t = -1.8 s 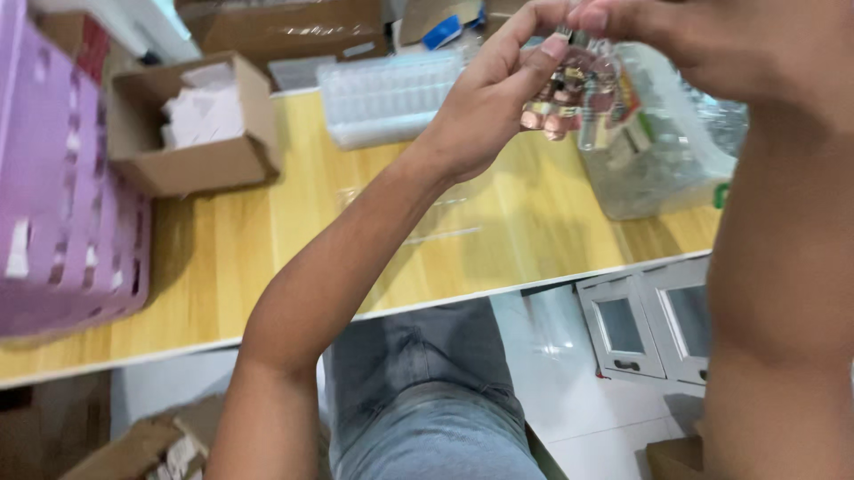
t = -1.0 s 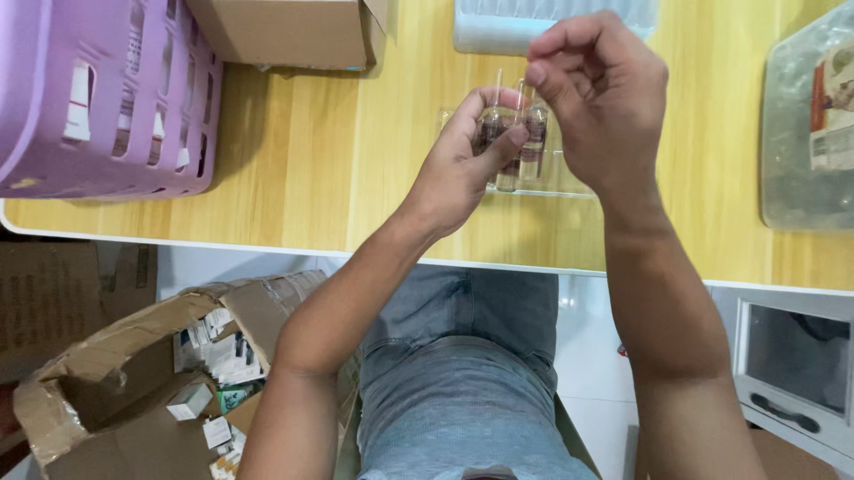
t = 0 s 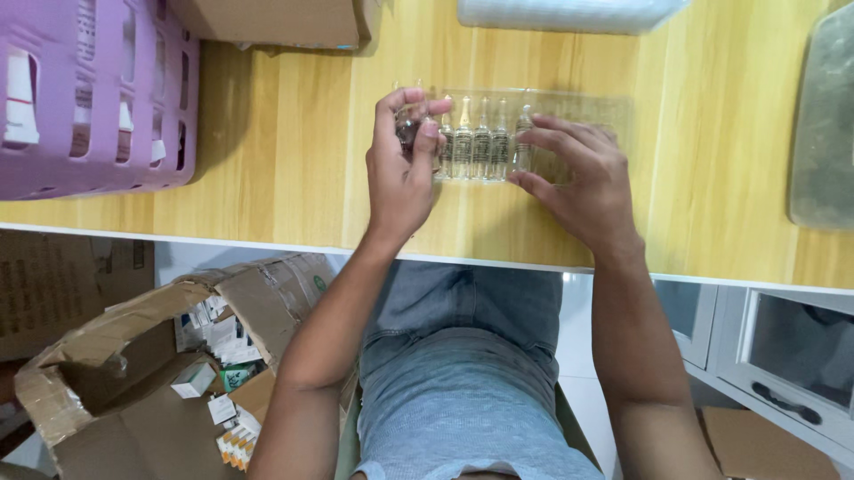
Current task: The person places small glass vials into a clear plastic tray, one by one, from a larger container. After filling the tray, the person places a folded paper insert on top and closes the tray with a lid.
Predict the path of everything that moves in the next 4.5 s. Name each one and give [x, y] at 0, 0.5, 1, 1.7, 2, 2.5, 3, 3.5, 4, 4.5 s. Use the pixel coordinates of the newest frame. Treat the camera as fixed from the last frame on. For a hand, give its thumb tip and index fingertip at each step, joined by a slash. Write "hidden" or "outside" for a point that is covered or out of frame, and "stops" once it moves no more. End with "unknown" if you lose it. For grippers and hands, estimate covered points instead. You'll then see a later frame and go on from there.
small glass vial: [416, 133] [421, 148] [422, 150] [427, 168] [492, 211] [577, 213] [545, 152] [538, 155] [537, 146] [539, 135]
small glass vial: [406, 131] [413, 154] [414, 154] [418, 167] [468, 193] [441, 165] [414, 179] [413, 193] [416, 193] [471, 190]
left hand: [431, 122]/[422, 96] [430, 145]/[420, 112] [430, 144]/[420, 112] [450, 151]/[447, 122] [499, 182]/[507, 151] [473, 159]/[471, 117] [434, 162]/[434, 143] [434, 178]/[432, 157] [438, 179]/[437, 158] [483, 182]/[479, 139]
right hand: [514, 179]/[525, 138] [520, 177]/[517, 145] [519, 173]/[521, 151] [488, 221]/[496, 180] [487, 243]/[509, 201] [550, 234]/[609, 184] [541, 192]/[552, 153] [536, 190]/[542, 158] [542, 180]/[544, 159] [546, 180]/[538, 157]

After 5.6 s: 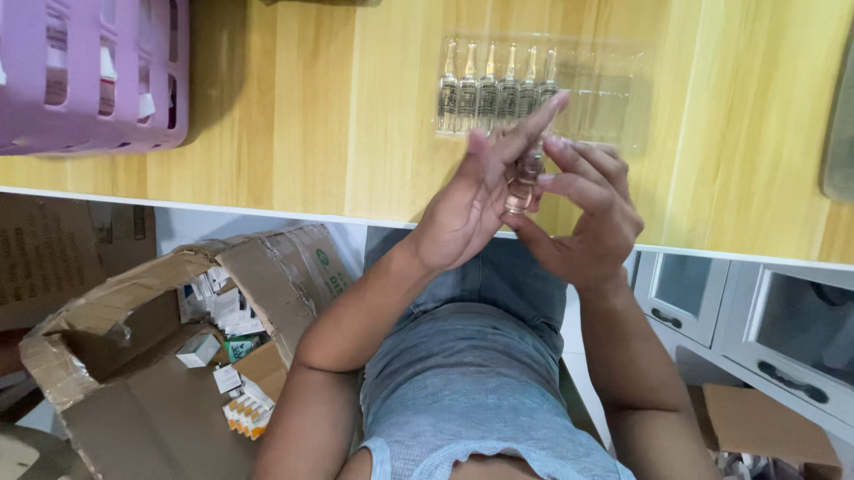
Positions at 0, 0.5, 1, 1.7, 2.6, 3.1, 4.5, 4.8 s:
small glass vial: [524, 180] [559, 129] [549, 143] [578, 96] [558, 97] stops
left hand: [474, 139]/[555, 111] [563, 123]/[572, 103] [561, 119]/[563, 128] [524, 134]/[469, 36] [520, 149]/[470, 51] [741, 220]/[840, 161] outside outside
right hand: [502, 210]/[552, 173] [561, 169]/[592, 119] [562, 174]/[587, 124] [584, 142]/[598, 83] [569, 143]/[584, 87] [760, 241]/[816, 194] outside outside

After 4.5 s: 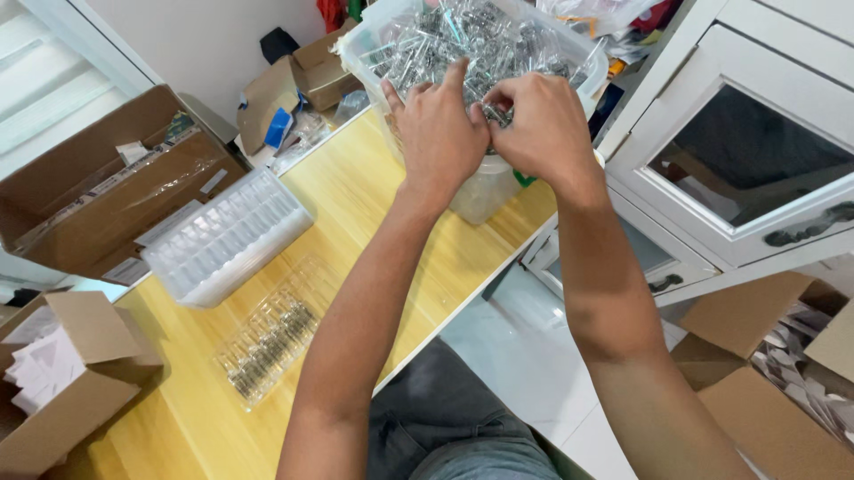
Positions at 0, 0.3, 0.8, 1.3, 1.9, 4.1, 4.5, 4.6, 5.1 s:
small glass vial: [496, 112] [496, 104] [539, 72] [324, 248] [270, 308] hidden [294, 313] stops
small glass vial: hidden hidden hidden hidden hidden hidden [274, 262] [238, 305] [211, 348]
left hand: [474, 106]/[463, 58] [470, 100]/[464, 52] [498, 126]/[479, 69] [313, 286]/[304, 264] [255, 353]/[211, 331] unknown
right hand: [481, 113]/[489, 98] [485, 114]/[488, 90] [514, 111]/[538, 70] [313, 306]/[310, 242] [275, 338]/[242, 310] [473, 137]/[474, 129] [304, 245]/[308, 238] [271, 283]/[272, 267] [266, 347]/[252, 309]

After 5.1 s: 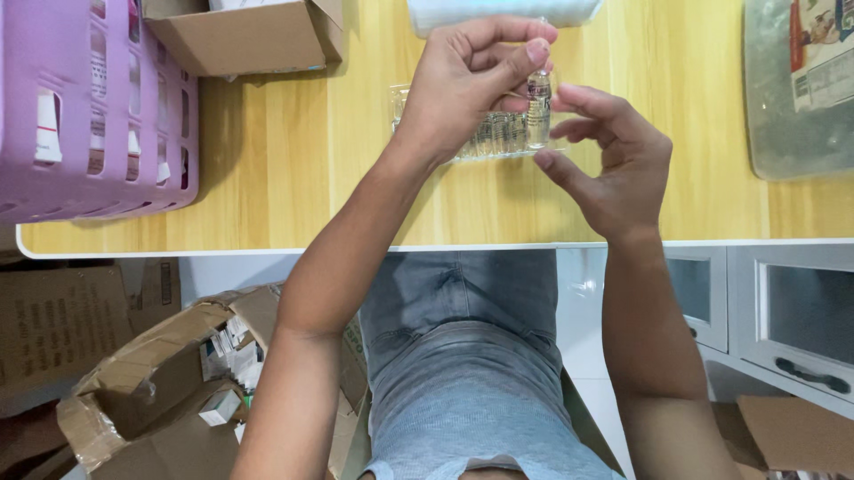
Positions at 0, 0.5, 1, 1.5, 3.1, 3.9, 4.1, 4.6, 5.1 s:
small glass vial: [538, 104] [548, 108] [538, 115] [540, 123] [525, 127] stops
left hand: [540, 44]/[553, 33] [550, 69]/[541, 43] [525, 141]/[521, 107] [528, 143]/[524, 113] outside [554, 120]/[524, 100] [537, 144]/[509, 78] [528, 147]/[498, 84] [527, 146]/[498, 86]
right hand: [538, 147]/[565, 94] [538, 143]/[565, 87] [538, 152]/[546, 115] [542, 155]/[549, 123] outside [531, 145]/[550, 85] [538, 145]/[553, 96] [539, 142]/[551, 104] [537, 148]/[551, 114]

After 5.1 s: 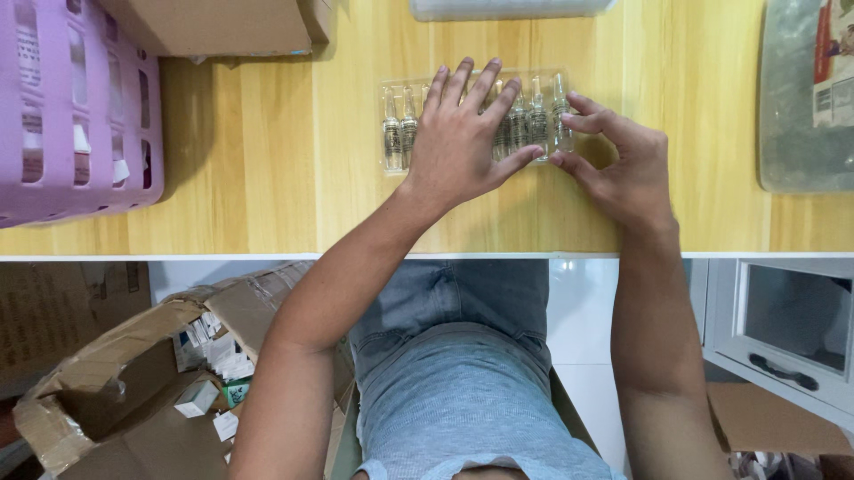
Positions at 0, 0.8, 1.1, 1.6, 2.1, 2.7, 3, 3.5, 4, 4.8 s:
small glass vial: [562, 124] [532, 147] stops
folded white paper insert: hidden hidden hidden hidden hidden outside outside outside [446, 57] [472, 121]
left hand: [539, 153]/[512, 81] [536, 162]/[510, 82] [520, 180]/[492, 58] [405, 89]/outside outside outside outside outside [419, 94]/[378, 33] [412, 141]/[431, 99]
right hand: [550, 157]/[570, 122] [548, 150]/[563, 126] [512, 155]/[535, 98] [413, 155]/[449, 73] outside outside outside outside [526, 121]/[591, 40] [549, 123]/[522, 100]

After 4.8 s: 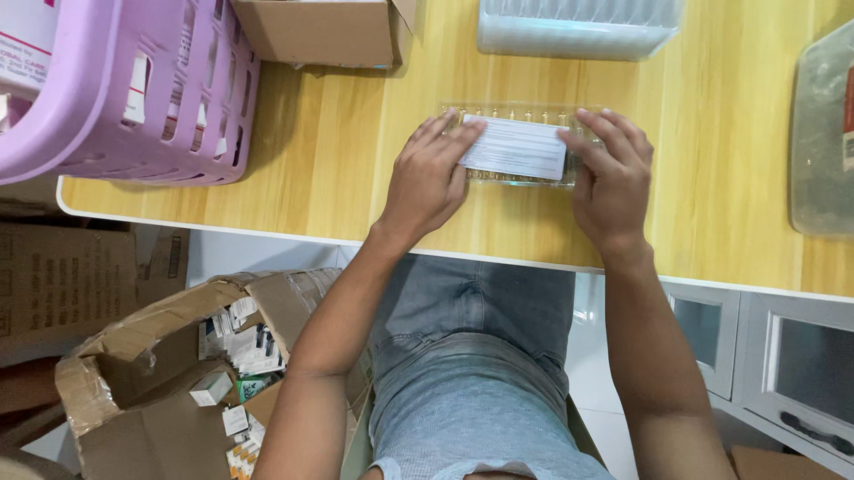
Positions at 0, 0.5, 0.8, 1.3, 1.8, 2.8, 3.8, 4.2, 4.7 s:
clear plastic vial tray: [520, 144] [520, 144] [520, 144] [520, 144] [520, 144] [676, 168] [735, 102] [782, 84] [782, 84]
folded white paper insert: [514, 147] [509, 146] [507, 150] [508, 150] [509, 150] [666, 156] [737, 87] [764, 74] [764, 74]
left hand: [459, 159]/[480, 125] [479, 156]/[476, 114] [489, 184]/[486, 139] [486, 184]/[482, 148] [488, 184]/[470, 139] [489, 188]/[463, 115] [486, 197]/[471, 127] [536, 67]/[539, 25] [547, 23]/[545, 16]
right hand: [581, 154]/[559, 133] [540, 161]/[544, 121] [518, 194]/[533, 142] [525, 190]/[531, 146] [527, 195]/[524, 153] [626, 192]/[659, 150] [696, 134]/[728, 86] [661, 39]/outside [584, 24]/[589, 12]

